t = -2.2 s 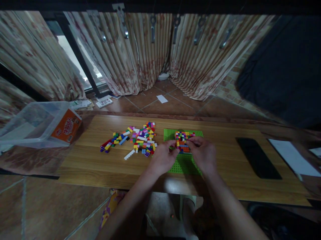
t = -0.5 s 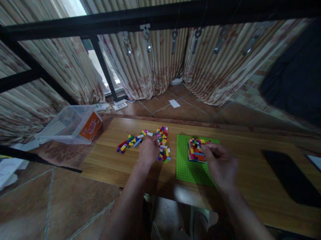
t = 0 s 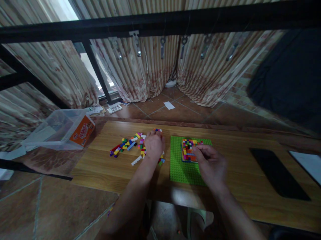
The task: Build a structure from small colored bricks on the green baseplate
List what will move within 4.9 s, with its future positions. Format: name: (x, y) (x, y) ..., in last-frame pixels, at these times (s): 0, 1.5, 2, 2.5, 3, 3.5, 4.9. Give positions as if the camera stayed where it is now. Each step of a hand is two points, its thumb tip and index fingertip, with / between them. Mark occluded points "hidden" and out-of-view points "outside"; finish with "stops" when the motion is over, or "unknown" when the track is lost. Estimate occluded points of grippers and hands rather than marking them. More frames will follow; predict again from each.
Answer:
small red brick: hidden (197, 148) (199, 150) (199, 150) (205, 149) (201, 151) (197, 150)
left hand: (162, 137)/(161, 135) (198, 152)/(196, 144) (200, 152)/(196, 147) (200, 153)/(197, 148) (200, 152)/(196, 143) (183, 151)/(181, 144) (186, 155)/(186, 148)
right hand: (195, 148)/(193, 149) (199, 151)/(198, 147) (201, 153)/(199, 149) (201, 152)/(199, 149) (211, 151)/(209, 148) (204, 152)/(200, 152) (197, 148)/(196, 150)

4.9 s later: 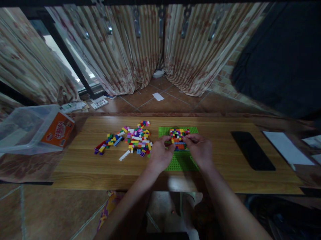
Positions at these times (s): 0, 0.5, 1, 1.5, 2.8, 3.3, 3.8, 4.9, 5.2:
pile of loose colored bricks: (131, 139) (131, 139) (131, 139) (131, 139) (131, 142) (133, 152) (133, 150) stops
left hand: (174, 145)/(173, 139) (174, 145)/(173, 138) (174, 147)/(174, 140) (174, 148)/(173, 140) (99, 137)/(102, 132) (119, 137)/(125, 134) (101, 131)/(113, 131) (90, 130)/(100, 136) (109, 135)/(114, 138)
right hand: (184, 137)/(183, 139) (186, 134)/(186, 139) (183, 134)/(190, 130) (181, 135)/(188, 130) (135, 125)/(136, 122) (124, 138)/(122, 135) (134, 130)/(133, 130) (111, 146)/(112, 146) (121, 139)/(121, 139)

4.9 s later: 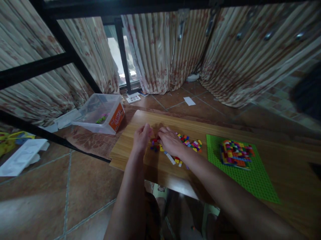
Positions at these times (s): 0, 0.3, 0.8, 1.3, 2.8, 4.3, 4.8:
long red brick: hidden (173, 133) (203, 146) (224, 155) hidden hidden hidden
left hand: (150, 122)/(152, 128) (170, 130)/(169, 134) (206, 150)/(202, 149) (192, 143)/(191, 142) (225, 161)/(219, 159) (231, 162)/(232, 161) (230, 162)/(230, 161)
right hand: (159, 140)/(158, 141) (175, 136)/(174, 136) (204, 151)/(201, 150) (228, 160)/(222, 157) (226, 159)/(220, 159) (248, 156)/(240, 149) (248, 154)/(246, 148)

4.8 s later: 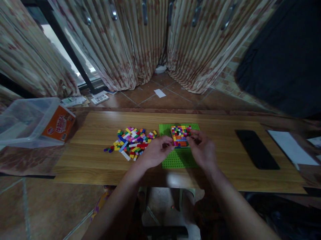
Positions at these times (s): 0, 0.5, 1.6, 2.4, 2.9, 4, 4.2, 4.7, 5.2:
small orange brick: hidden hidden hidden hidden hidden hidden hidden (145, 134) (174, 133)
small pale pink brick: hidden hidden hidden hidden hidden hidden hidden (144, 136) (163, 141)
left hand: (174, 147)/(176, 146) (174, 148)/(176, 147) (152, 135)/(153, 133) (128, 132)/(131, 131) (125, 135)/(131, 132) (125, 136)/(131, 133) (129, 136)/(133, 133) (144, 136)/(145, 135) (163, 139)/(163, 137)
right hand: (188, 137)/(189, 132) (185, 137)/(187, 132) (197, 130)/(197, 129) (151, 145)/(147, 144) (149, 140)/(148, 140) (145, 138)/(145, 138) (144, 137)/(144, 138) (145, 138)/(143, 136) (178, 133)/(176, 133)

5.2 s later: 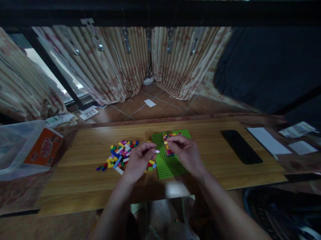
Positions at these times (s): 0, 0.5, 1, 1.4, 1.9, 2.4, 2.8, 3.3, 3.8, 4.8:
small orange brick: (166, 143) (180, 142) (179, 143) (179, 142) (179, 142) hidden hidden hidden hidden hidden
small pale pink brick: (157, 151) (164, 152) (164, 152) (166, 154) (167, 155) (165, 149) (167, 146) hidden hidden hidden
left hand: (157, 149)/(156, 147) (163, 149)/(164, 147) (162, 151)/(165, 148) (165, 153)/(168, 148) (166, 155)/(171, 150) (165, 148)/(165, 144) (167, 146)/(167, 143) (167, 151)/(168, 148) (168, 153)/(170, 150) (168, 153)/(172, 150)
right hand: (170, 142)/(168, 142) (181, 142)/(178, 143) (180, 142)/(178, 143) (178, 141)/(179, 143) (176, 140)/(180, 143) (177, 142)/(176, 144) (176, 143)/(176, 146) (181, 142)/(182, 146) (178, 143)/(180, 146) (179, 141)/(180, 147)

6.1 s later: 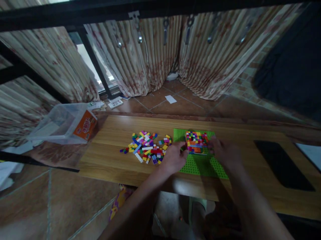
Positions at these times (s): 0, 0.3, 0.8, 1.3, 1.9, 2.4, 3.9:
left hand: (187, 151)/(190, 147) (164, 141)/(170, 138) (158, 143)/(162, 143) (162, 138)/(164, 140) (187, 143)/(186, 142) (188, 146)/(188, 143) (182, 147)/(185, 143)

